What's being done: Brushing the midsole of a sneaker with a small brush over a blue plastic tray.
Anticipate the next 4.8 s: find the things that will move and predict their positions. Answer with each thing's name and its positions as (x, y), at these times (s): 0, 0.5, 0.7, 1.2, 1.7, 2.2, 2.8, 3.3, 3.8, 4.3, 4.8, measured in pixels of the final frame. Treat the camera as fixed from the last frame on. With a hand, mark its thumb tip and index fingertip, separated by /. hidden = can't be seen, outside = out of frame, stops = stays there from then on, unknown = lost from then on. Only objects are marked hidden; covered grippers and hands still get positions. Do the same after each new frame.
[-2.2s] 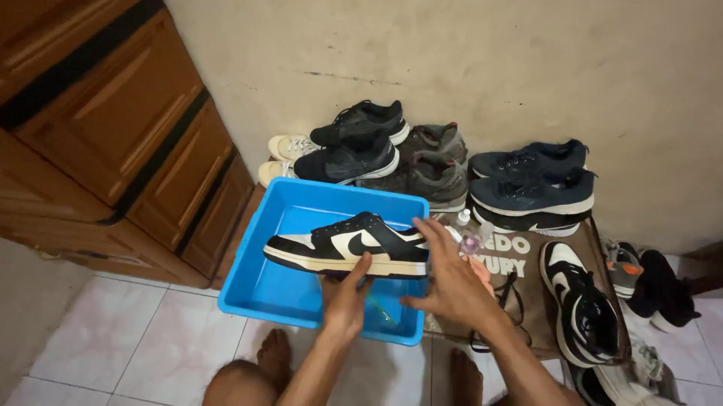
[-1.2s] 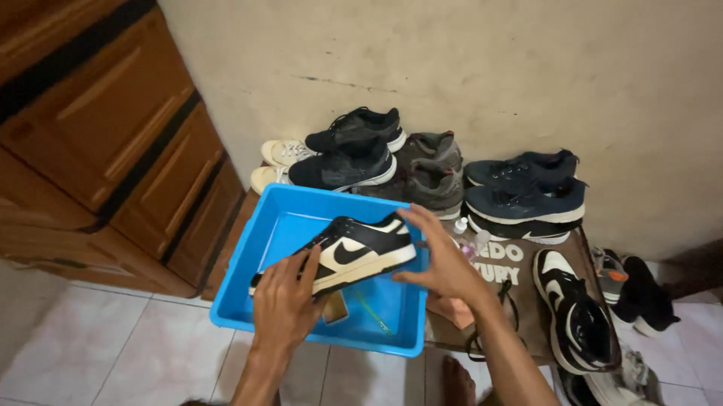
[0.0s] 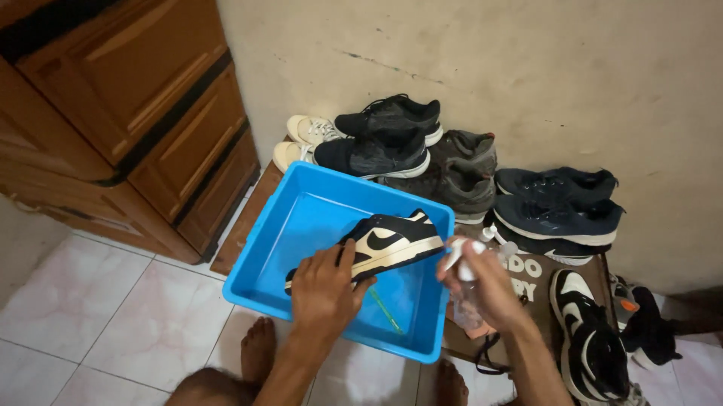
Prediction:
black and cream Nike sneaker without laces: (373, 249) (367, 252) (367, 252) (368, 251) (347, 234) (343, 234) (338, 235) (335, 235) (325, 233) (297, 220) (307, 226)
small clear spray bottle with white top: (467, 282) (439, 272) (437, 270) (437, 272) (484, 242) (463, 253) stops
green toothbrush: (385, 310) (385, 310) (385, 310) (385, 310) (385, 310) (385, 310) (385, 310) (373, 284) (380, 267) (409, 227) (425, 225)
left hand: (371, 281)/(348, 242) (372, 278)/(351, 244) (371, 278)/(351, 245) (372, 278)/(351, 244) (350, 264)/(324, 231) (322, 266)/(320, 230) (340, 265)/(315, 231) (340, 266)/(313, 232) (332, 262)/(303, 229) (307, 247)/(271, 220) (316, 256)/(282, 229)
right hand: (468, 243)/(445, 246) (421, 241)/(421, 280) (417, 240)/(420, 282) (416, 239)/(421, 281) (489, 214)/(475, 219) (458, 250)/(460, 238) (449, 233)/(459, 232) (396, 291)/(394, 294) (397, 281)/(397, 285) (422, 249)/(420, 261) (444, 248)/(444, 254)

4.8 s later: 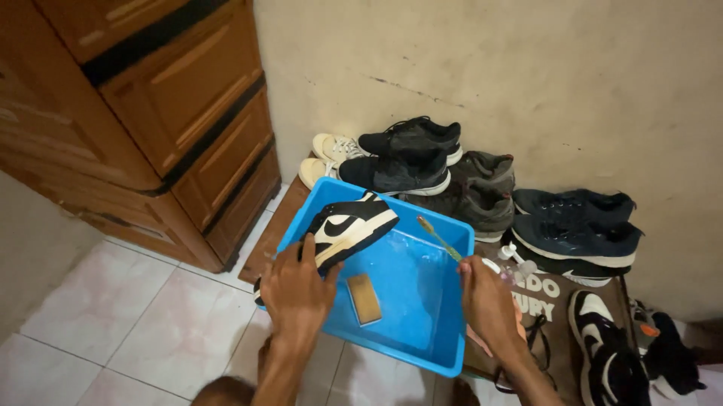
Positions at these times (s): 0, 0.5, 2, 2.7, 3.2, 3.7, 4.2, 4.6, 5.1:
black and cream Nike sneaker without laces: (332, 237) (368, 252) stops
green toothbrush: (444, 244) (438, 245) (428, 254) (437, 246) (439, 242) (431, 242) (427, 244) (419, 250) (423, 252)
left hand: (339, 267)/(309, 238) (368, 288)/(350, 248) (367, 285)/(351, 244) (369, 282)/(349, 244) (370, 279)/(348, 243) (372, 280)/(350, 245) stops

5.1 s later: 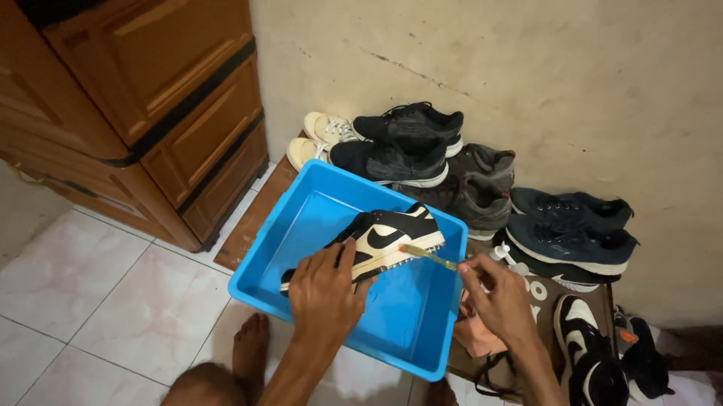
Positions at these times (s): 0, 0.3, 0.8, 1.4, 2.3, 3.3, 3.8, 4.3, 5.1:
green toothbrush: (434, 258) (416, 266) (428, 266) (428, 268) (417, 267) (433, 262) (454, 243) (473, 234) (458, 238)
right hand: (460, 269)/(462, 277) (445, 273)/(445, 281) (456, 271)/(456, 278) (453, 272)/(454, 281) (446, 274)/(446, 281) (458, 268)/(458, 277) (477, 256)/(475, 263) (496, 250)/(495, 258) (481, 250)/(480, 257)

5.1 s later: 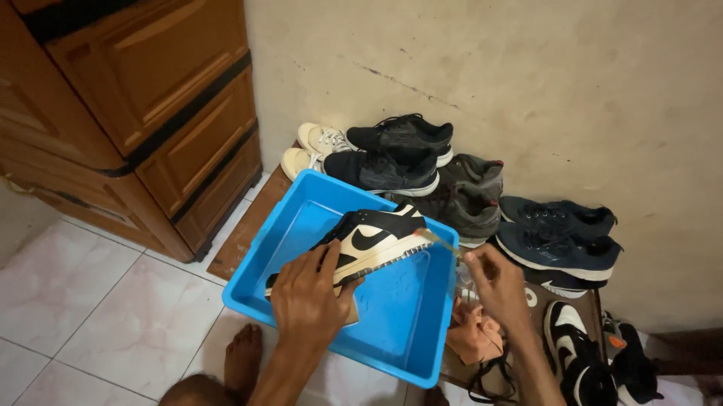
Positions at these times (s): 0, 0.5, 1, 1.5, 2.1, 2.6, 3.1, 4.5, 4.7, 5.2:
green toothbrush: (446, 246) (448, 246) (440, 251) (432, 257) (402, 272) (388, 279) (391, 276) (420, 268) (450, 251) (457, 247)
right hand: (469, 257)/(468, 264) (471, 260)/(472, 265) (464, 264)/(465, 272) (459, 272)/(461, 277) (429, 283)/(429, 290) (415, 285)/(414, 294) (416, 285)/(419, 294) (445, 281)/(445, 289) (474, 269)/(476, 279) (476, 267)/(474, 279)

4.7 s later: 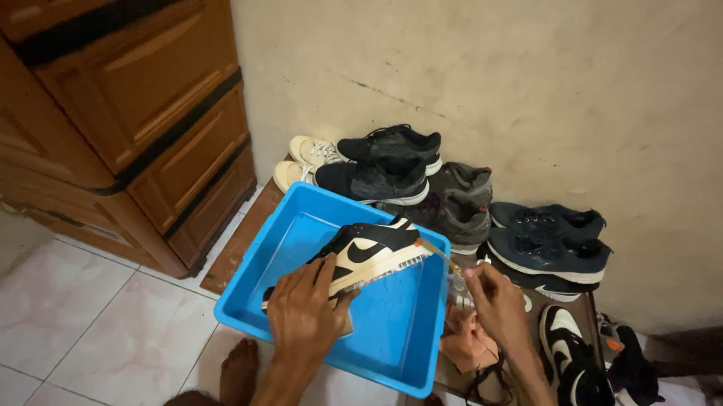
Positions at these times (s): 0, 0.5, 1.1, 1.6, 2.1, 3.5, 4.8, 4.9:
green toothbrush: (443, 257) (449, 253) (407, 272) (380, 290) (387, 289) (417, 274) (441, 261) (456, 254)
right hand: (468, 275)/(469, 285) (468, 272)/(467, 285) (431, 282)/(432, 297) (406, 297)/(408, 305) (414, 293)/(414, 300) (443, 281)/(444, 290) (464, 274)/(460, 281) (480, 268)/(478, 277)

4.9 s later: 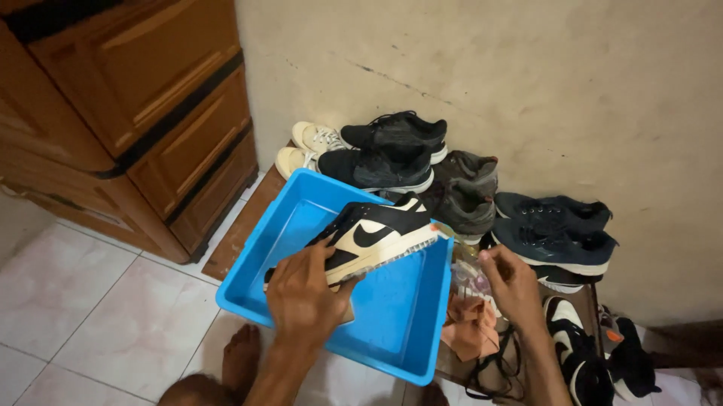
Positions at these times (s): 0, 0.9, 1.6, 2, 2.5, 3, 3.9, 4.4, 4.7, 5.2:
green toothbrush: (459, 242) (453, 232) (453, 228) (449, 228) (450, 236) (449, 243) (427, 252) (409, 263) (391, 273) (408, 263)
right hand: (483, 256)/(480, 266) (468, 251)/(462, 262) (469, 248)/(464, 255) (467, 247)/(466, 257) (472, 254)/(471, 259) (470, 259)/(469, 267) (452, 267)/(453, 275) (435, 273)/(435, 280) (418, 279)/(418, 287) (432, 273)/(432, 277)

